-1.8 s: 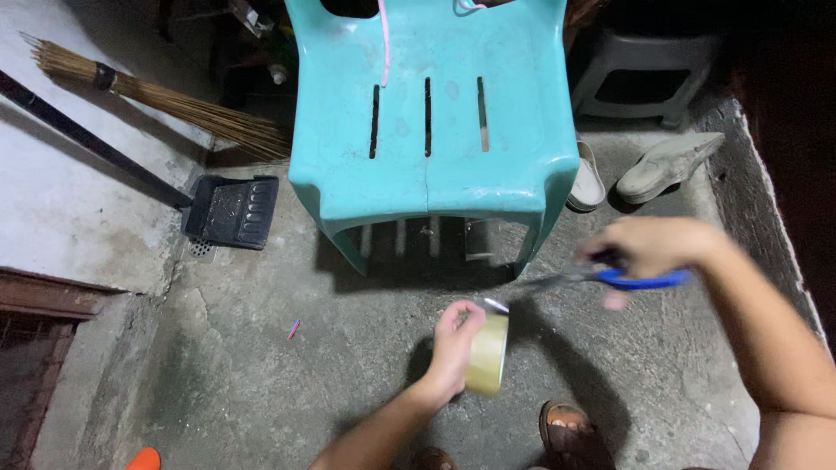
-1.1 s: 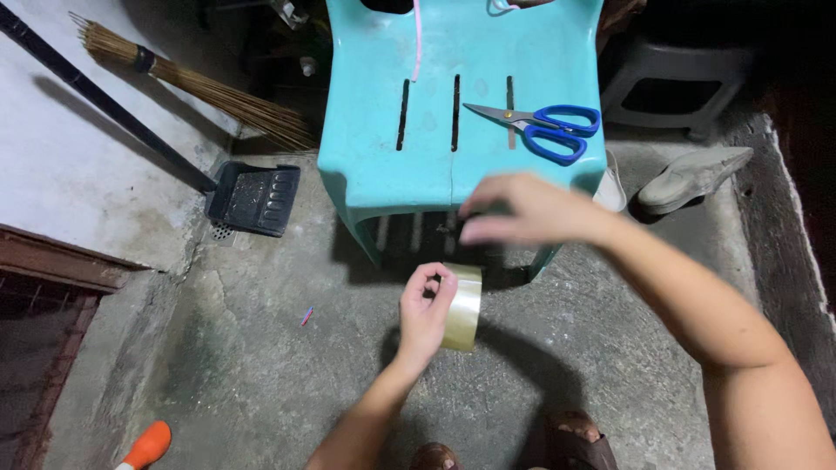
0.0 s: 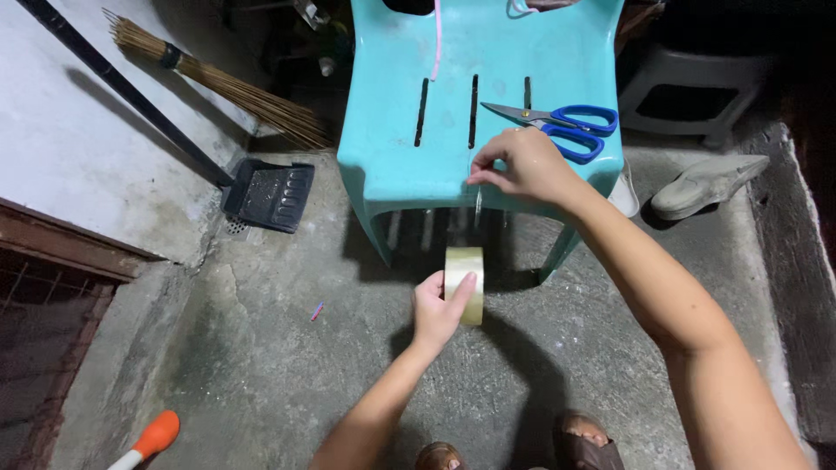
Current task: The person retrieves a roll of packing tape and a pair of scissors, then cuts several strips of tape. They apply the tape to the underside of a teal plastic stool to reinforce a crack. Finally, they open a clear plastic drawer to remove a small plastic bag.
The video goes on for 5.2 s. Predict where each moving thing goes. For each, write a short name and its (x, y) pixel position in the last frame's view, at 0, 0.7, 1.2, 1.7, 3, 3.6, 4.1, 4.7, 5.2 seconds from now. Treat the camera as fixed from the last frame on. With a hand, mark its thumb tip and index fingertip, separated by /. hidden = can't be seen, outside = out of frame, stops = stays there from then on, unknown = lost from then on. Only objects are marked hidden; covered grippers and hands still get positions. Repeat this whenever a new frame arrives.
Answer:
roll of clear packing tape: (465, 285) (465, 292) (463, 291) (467, 297) (462, 320) (441, 303) (431, 310) stops
blue-handled scissors: (554, 125) (554, 125) (548, 128) (571, 173) (536, 259) (439, 254) (444, 263) (441, 268) (437, 263)
left hand: (468, 279)/(469, 281) (464, 278)/(469, 284) (460, 273)/(450, 253) (451, 260)/(454, 256) (454, 291)/(453, 283) (444, 318)/(414, 275) (435, 319)/(406, 285) (429, 291)/(427, 279) (430, 287)/(424, 268)
right hand: (468, 186)/(477, 175) (447, 186)/(468, 143) (576, 146)/(572, 112) (568, 200)/(551, 155) (537, 292)/(527, 251) (454, 269)/(441, 239) (448, 284)/(439, 250) (449, 284)/(440, 260) (451, 273)/(442, 252)

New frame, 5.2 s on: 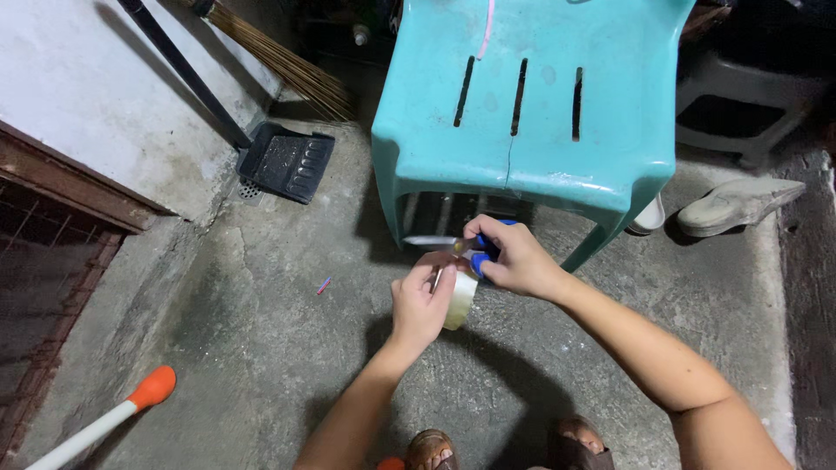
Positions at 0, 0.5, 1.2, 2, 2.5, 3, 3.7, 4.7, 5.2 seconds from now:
roll of clear packing tape: (458, 295) (451, 274) (439, 248) (411, 289) (402, 292) (411, 293) (412, 300) (434, 268) (435, 267)
blue-handled scissors: (468, 248) (488, 262) (472, 193) (546, 212) (582, 200) (468, 204) (453, 225) (433, 130) (450, 125)
left hand: (456, 271)/(451, 252) (471, 288)/(445, 249) (448, 268)/(436, 260) (381, 300)/(400, 297) (342, 297)/(376, 284) (370, 308)/(385, 310) (386, 316)/(372, 319) (421, 243)/(436, 256) (418, 245)/(437, 257)
right hand: (478, 260)/(472, 237) (478, 276)/(474, 263) (474, 195)/(478, 178) (526, 241)/(525, 213) (550, 189)/(555, 159) (449, 238)/(457, 214) (442, 259)/(444, 231) (444, 164)/(440, 132) (446, 167)/(450, 122)

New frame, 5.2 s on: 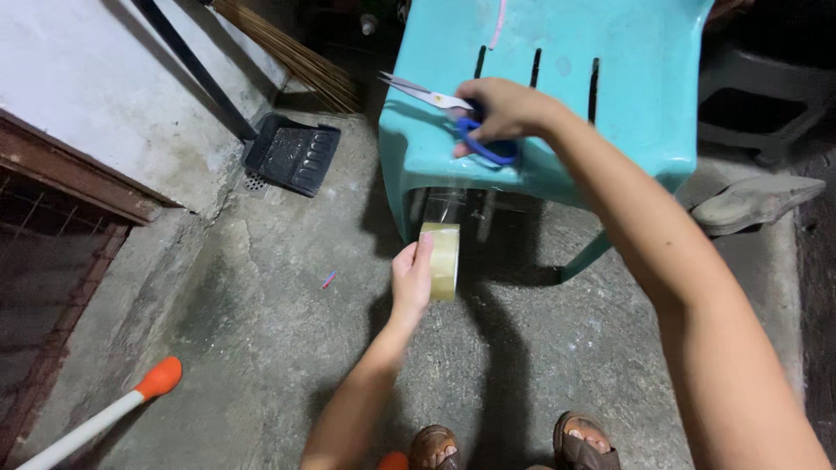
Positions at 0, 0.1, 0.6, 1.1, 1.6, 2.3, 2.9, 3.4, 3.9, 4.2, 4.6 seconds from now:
roll of clear packing tape: (440, 261) (442, 262) (443, 264) (447, 269) (448, 292) (483, 308) (502, 314) (636, 285) (644, 291) (631, 303) (618, 297)
blue-handled scissors: (460, 115) (475, 108) (557, 262) (515, 247) (524, 263) (512, 255) (555, 288) (725, 273) (714, 234) (728, 223) (692, 269)
left hand: (424, 239)/(443, 251) (425, 238)/(440, 249) (432, 229)/(435, 223) (430, 230)/(434, 226) (435, 247)/(439, 244) (493, 304)/(478, 264) (524, 324)/(507, 267) (649, 309)/(639, 289) (655, 297)/(642, 282) (644, 310)/(629, 294) (634, 287)/(612, 289)
right hand: (454, 158)/(460, 112) (470, 149)/(470, 104) (539, 295)/(556, 264) (504, 271)/(514, 245) (514, 280)/(523, 257) (498, 273)/(506, 248) (536, 307)/(542, 286) (695, 257)/(732, 258) (697, 235)/(717, 222) (684, 244)/(715, 221) (687, 270)/(698, 255)

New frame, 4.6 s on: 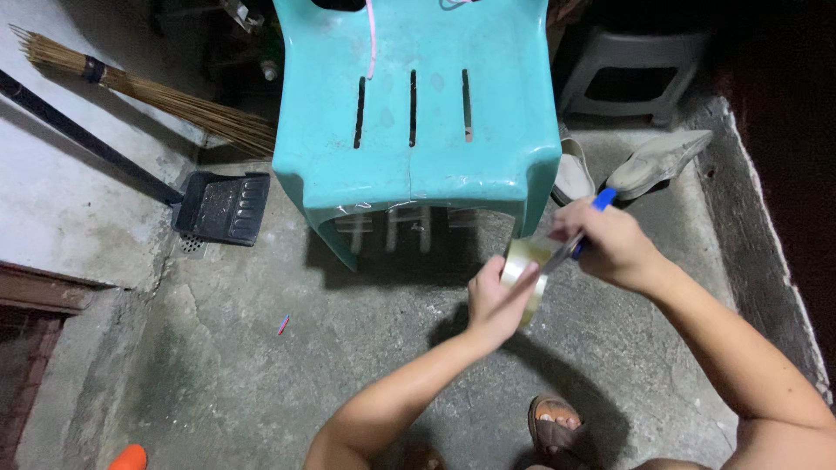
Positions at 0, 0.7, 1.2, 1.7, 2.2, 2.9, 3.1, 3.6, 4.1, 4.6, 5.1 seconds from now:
roll of clear packing tape: (526, 279) (499, 267) (530, 298) (533, 297) (531, 295) (527, 295) (526, 321) (510, 337) (463, 345) (360, 305) (317, 299)
blue-handled scissors: (572, 242) (583, 245) (536, 180) (516, 144) (654, 222) (606, 241) (613, 248) (560, 282) (474, 286) (366, 250) (297, 189)
left hand: (536, 268)/(522, 273) (522, 272)/(504, 269) (539, 276)/(523, 258) (539, 267)/(521, 251) (523, 264)/(514, 257) (514, 260)/(512, 260) (519, 279)/(516, 279) (502, 305)/(500, 295) (454, 311)/(452, 297) (373, 330)/(337, 294) (313, 295)/(290, 264)
right hand: (571, 242)/(570, 228) (549, 253)/(559, 237) (540, 193)/(543, 180) (513, 174)/(517, 147) (644, 255)/(610, 190) (601, 276)/(588, 245) (616, 287)/(603, 250) (551, 322)/(532, 268) (471, 320)/(467, 286) (364, 270)/(357, 259) (289, 229)/(294, 207)

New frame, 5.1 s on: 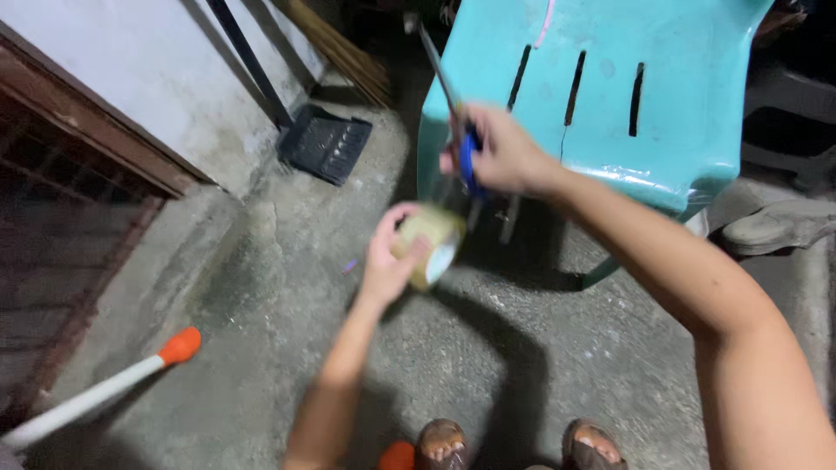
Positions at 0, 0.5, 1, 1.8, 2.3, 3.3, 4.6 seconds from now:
roll of clear packing tape: (430, 245) (401, 240) (420, 267) (414, 267) (416, 268) (417, 290) (550, 63)
blue-handled scissors: (461, 131) (435, 115) (432, 113) (491, 221) (502, 227) (655, 138) outside
left hand: (429, 240)/(413, 204) (413, 222)/(398, 196) (411, 231)/(408, 234) (404, 231)/(403, 230) (402, 231)/(402, 231) (428, 261)/(425, 259) (578, 103)/(598, 90)
right hand: (439, 167)/(450, 147) (426, 147)/(427, 126) (443, 141)/(440, 113) (490, 253)/(467, 209) (492, 249)/(506, 239) (626, 196)/(623, 151) (806, 166)/outside

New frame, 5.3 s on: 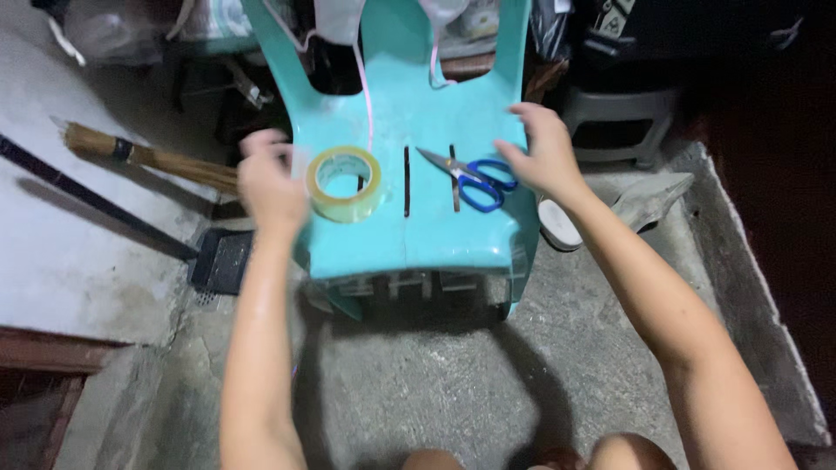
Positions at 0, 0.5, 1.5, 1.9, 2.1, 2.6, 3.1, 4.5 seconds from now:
teal plastic chair: (409, 176) (397, 179) (327, 221) stops
clear plastic drawer: hidden hidden outside outside outside outside outside (463, 21)
left hand: (313, 160)/(286, 149) (283, 211)/(300, 221) (258, 239)/(238, 225) (472, 24)/(470, 5) (477, 3)/outside (468, 62)/(441, 62) (427, 62)/(408, 67) (400, 53)/(396, 47)
right hand: (498, 152)/(510, 122) (499, 188)/(502, 168) (473, 248)/(484, 244) (528, 49)/(527, 19) outside outside outside outside

